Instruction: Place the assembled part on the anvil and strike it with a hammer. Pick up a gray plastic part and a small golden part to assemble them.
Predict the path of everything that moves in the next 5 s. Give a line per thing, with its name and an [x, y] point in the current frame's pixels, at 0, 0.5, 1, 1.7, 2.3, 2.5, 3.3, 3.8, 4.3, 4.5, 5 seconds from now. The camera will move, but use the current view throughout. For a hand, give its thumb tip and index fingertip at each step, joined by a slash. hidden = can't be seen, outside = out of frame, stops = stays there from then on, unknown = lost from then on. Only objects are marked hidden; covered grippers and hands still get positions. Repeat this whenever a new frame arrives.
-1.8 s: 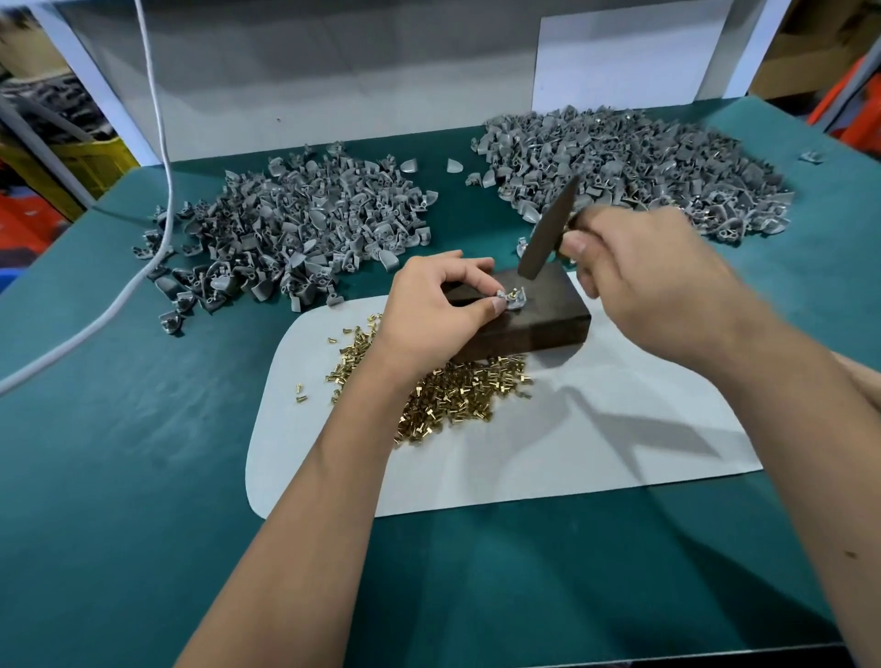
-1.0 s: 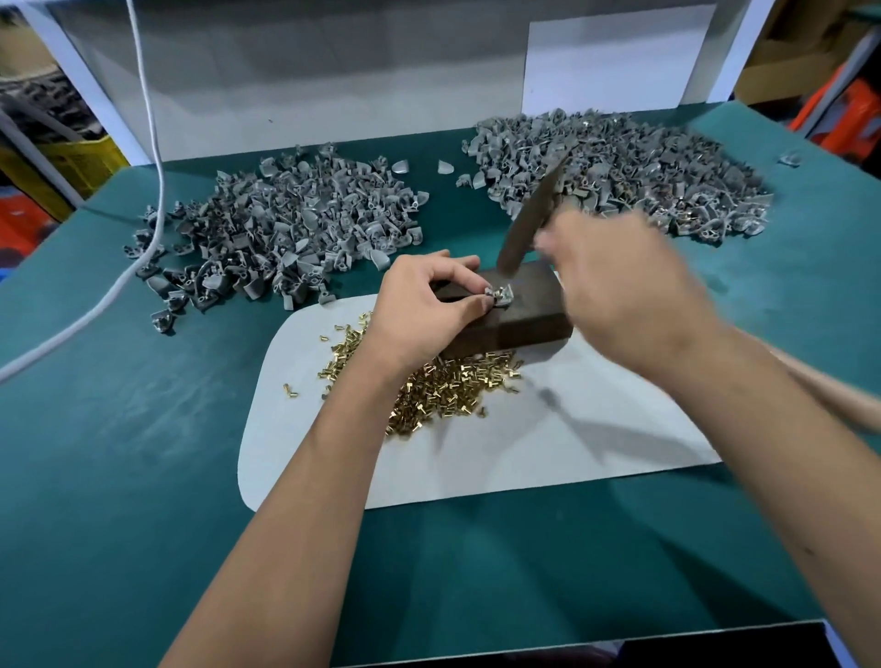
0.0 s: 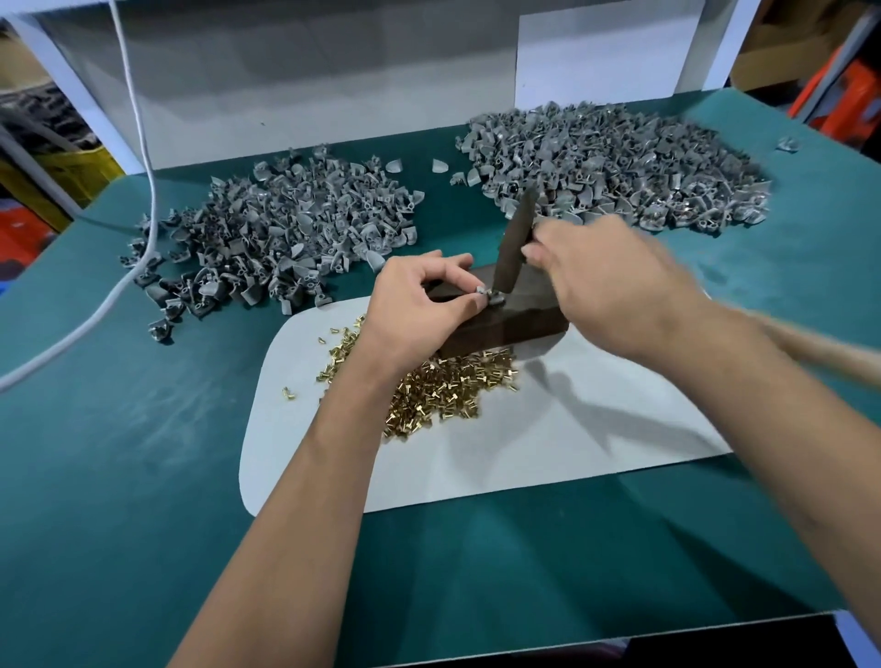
hammer with wooden handle: [516, 241] [552, 229] [577, 300] [699, 302] stops
small gray plastic part: hidden hidden hidden hidden [345, 270] [334, 264] [242, 239] [394, 232] [483, 274] [485, 273] [490, 278]
left hand: [483, 306]/[487, 293] [480, 298]/[484, 293] [483, 293]/[491, 296] [325, 294]/[323, 278] [347, 276]/[347, 276] [335, 270]/[330, 265] [243, 246]/[236, 244] [408, 250]/[388, 222] [501, 298]/[481, 241] [503, 295]/[479, 250] [497, 299]/[491, 263]
right hand: [528, 239]/[546, 254] [559, 233]/[566, 245] [577, 278]/[580, 281] [513, 248]/[555, 263] [363, 321]/[392, 316] [319, 375]/[330, 362] [335, 356]/[321, 365] [418, 301]/[416, 295] [510, 270]/[510, 244] [506, 277]/[513, 249] [506, 278]/[516, 251]

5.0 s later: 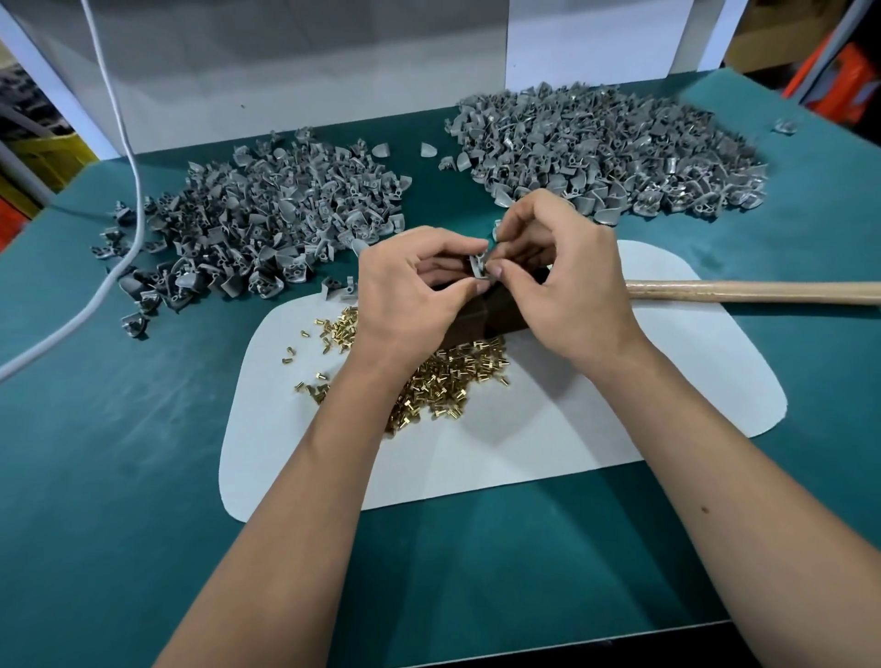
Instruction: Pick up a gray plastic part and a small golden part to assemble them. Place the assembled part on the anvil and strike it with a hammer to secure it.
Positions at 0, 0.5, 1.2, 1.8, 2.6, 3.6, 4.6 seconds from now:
hammer with wooden handle: [702, 291] [702, 291] [702, 291] [702, 291] [702, 291] [502, 192] [488, 188]
small gray plastic part: [479, 266] [477, 271] [486, 254] [489, 246] [476, 249] [477, 273] [479, 273]
small brass rivet: [486, 269] [484, 271] hidden hidden [481, 249] [477, 269] [477, 270]
left hand: [486, 288]/[480, 250] [483, 294]/[479, 255] [488, 270]/[473, 230] [482, 269]/[486, 244] [485, 264]/[466, 214] [460, 280]/[462, 277] [460, 283]/[461, 280]
right hand: [495, 266]/[505, 237] [496, 270]/[509, 260] [504, 250]/[497, 242] [509, 245]/[507, 247] [548, 240]/[535, 241] [518, 199]/[534, 231] [511, 187]/[527, 211]

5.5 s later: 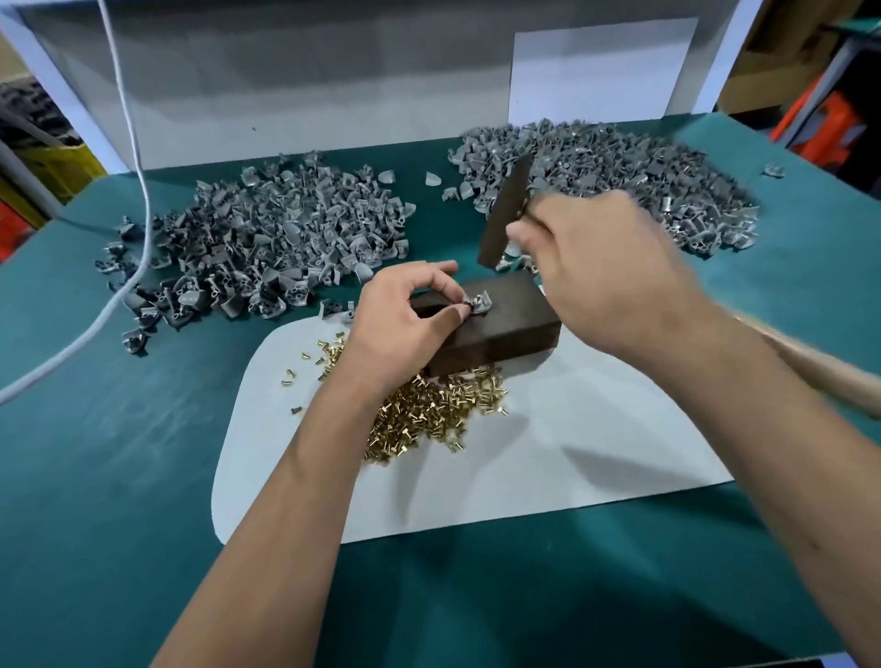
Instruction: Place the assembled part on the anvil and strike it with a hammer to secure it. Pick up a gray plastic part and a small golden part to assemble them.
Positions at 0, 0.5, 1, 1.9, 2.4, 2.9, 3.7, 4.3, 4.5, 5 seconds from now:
hammer with wooden handle: [505, 211] [567, 268] [642, 333] stops
small gray plastic part: [479, 303] [484, 304] [484, 303] [528, 267] hidden hidden hidden hidden hidden hidden
small gray plastic part: hidden hidden hidden hidden hidden [345, 268] [422, 256] [458, 271] [460, 275] [465, 279]
left hand: [462, 311]/[464, 308] [467, 309]/[471, 310] [465, 309]/[470, 310] [312, 312]/[329, 313] [328, 299]/[324, 284] [340, 273]/[333, 281] [421, 276]/[415, 256] [464, 301]/[448, 267] [466, 303]/[450, 271] [475, 307]/[453, 277]
right hand: [513, 217]/[529, 241] [569, 277]/[575, 274] [519, 287]/[513, 275] [519, 273]/[522, 254] [488, 283]/[481, 263] [445, 459]/[441, 445] [461, 315]/[456, 313] [476, 275]/[472, 269] [480, 276]/[472, 269] [481, 277]/[477, 274]

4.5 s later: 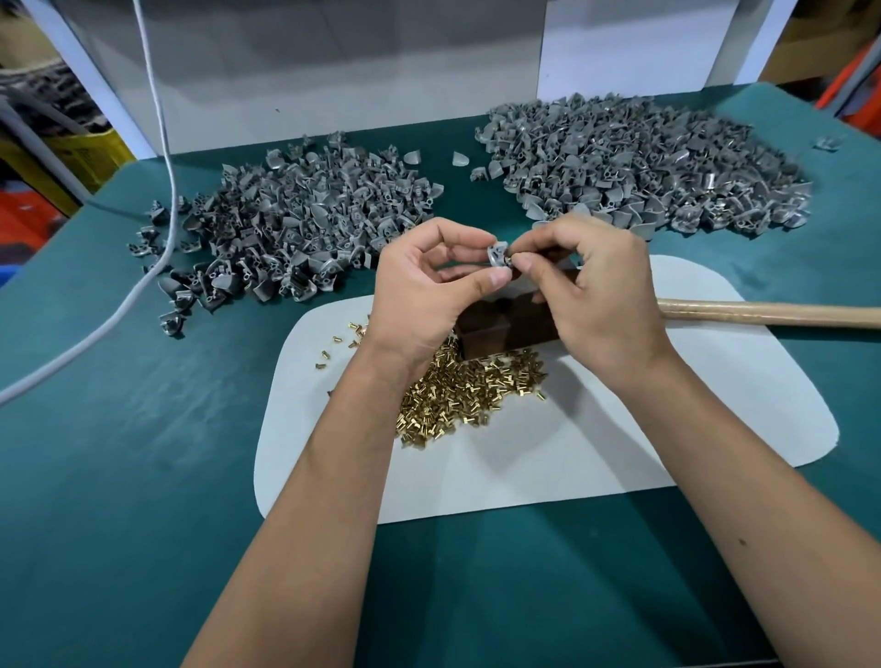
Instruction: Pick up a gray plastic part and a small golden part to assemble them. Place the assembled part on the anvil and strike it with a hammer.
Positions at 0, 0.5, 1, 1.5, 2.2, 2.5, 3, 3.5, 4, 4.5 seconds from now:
hammer with wooden handle: [736, 313] [736, 313] [736, 313] [736, 313] [736, 313] [736, 313] [736, 313] [648, 304] [630, 178] [574, 203]
small gray plastic part: [498, 255] [503, 260] [504, 261] [529, 247] [521, 257] [519, 259] [520, 270] [515, 286] stops
small brass rivet: [509, 259] [512, 262] [513, 264] hidden hidden hidden hidden [515, 282] stops
left hand: [504, 284]/[488, 250] [514, 289]/[492, 258] [513, 289]/[489, 260] [530, 291]/[508, 229] [527, 288]/[512, 256] [529, 290]/[511, 261] [511, 270]/[513, 260] [500, 292]/[501, 281] [499, 297]/[499, 292] [501, 296]/[503, 289]
right hand: [520, 256]/[511, 249] [520, 257]/[516, 254] [526, 259]/[516, 257] [554, 236]/[547, 239] [540, 254]/[535, 254] [535, 259]/[532, 259] [573, 219]/[569, 194] [646, 324]/[644, 312] [600, 210]/[616, 242] [573, 205]/[595, 234]

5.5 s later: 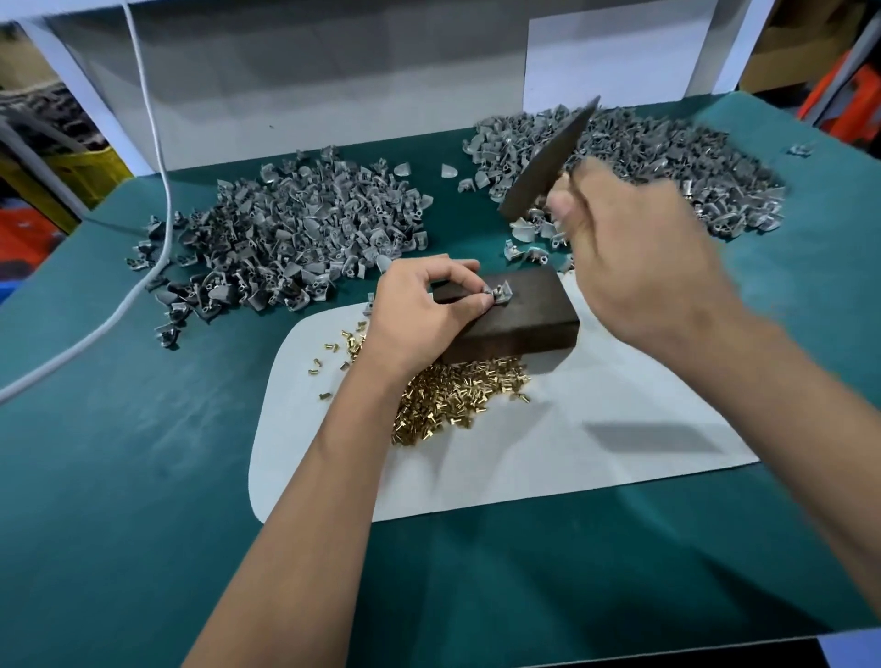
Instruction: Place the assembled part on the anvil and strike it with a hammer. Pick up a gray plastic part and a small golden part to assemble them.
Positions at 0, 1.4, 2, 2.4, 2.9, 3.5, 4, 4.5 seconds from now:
hammer with wooden handle: [549, 161] [587, 315] [615, 309] stops
small gray plastic part: [501, 292] [498, 291] [529, 218] hidden hidden hidden hidden hidden
small gray plastic part: hidden hidden hidden hidden hidden [338, 253] [337, 251] [425, 236]
left hand: [487, 303]/[485, 298] [480, 293]/[486, 291] [371, 270]/[380, 258] [344, 292]/[358, 264] [332, 304]/[339, 272] [337, 260]/[334, 254] [335, 261]/[330, 249] [432, 253]/[416, 234]
right hand: [547, 207]/[564, 228] [592, 294]/[598, 288] [529, 225]/[532, 211] [419, 286]/[418, 280] [367, 294]/[363, 280] [365, 281]/[371, 263] [396, 311]/[389, 312] [464, 283]/[467, 280]

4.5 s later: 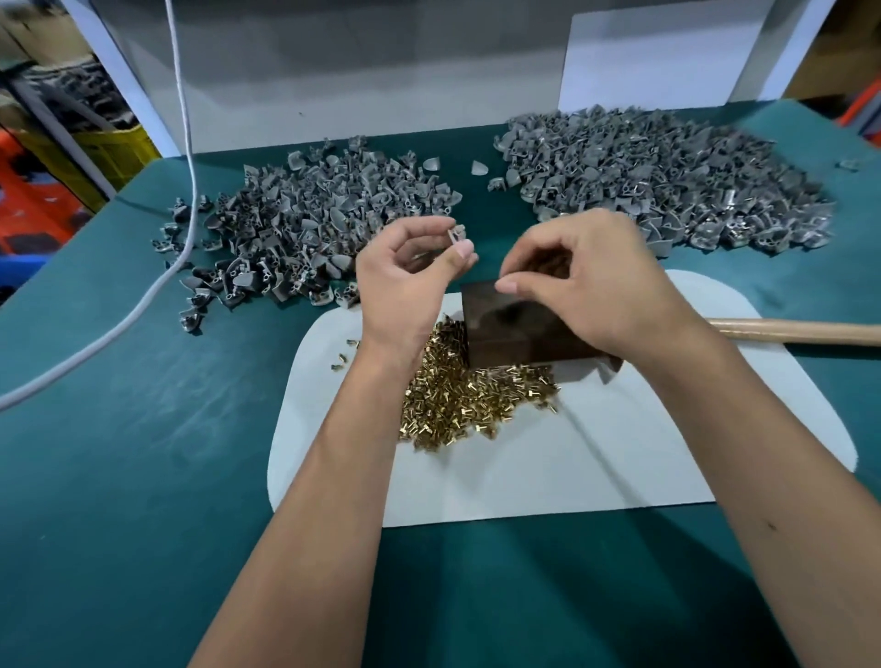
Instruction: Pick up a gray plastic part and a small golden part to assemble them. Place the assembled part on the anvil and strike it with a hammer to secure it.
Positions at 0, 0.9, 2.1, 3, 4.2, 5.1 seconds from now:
hammer with wooden handle: [764, 331] [764, 331] [764, 331] [764, 331] [619, 326] [594, 165]
small gray plastic part: [458, 236] [524, 266] [522, 266] [540, 271] [534, 296] [528, 297]
left hand: [465, 253]/[450, 233] [519, 289]/[515, 254] [515, 290]/[516, 260] [534, 299]/[533, 277] [521, 294]/[526, 282] [520, 303]/[519, 293]
right hand: [498, 287]/[502, 284] [541, 273]/[555, 244] [545, 270]/[539, 260] [561, 268]/[555, 266] [626, 299]/[615, 293] [603, 183]/[597, 201]

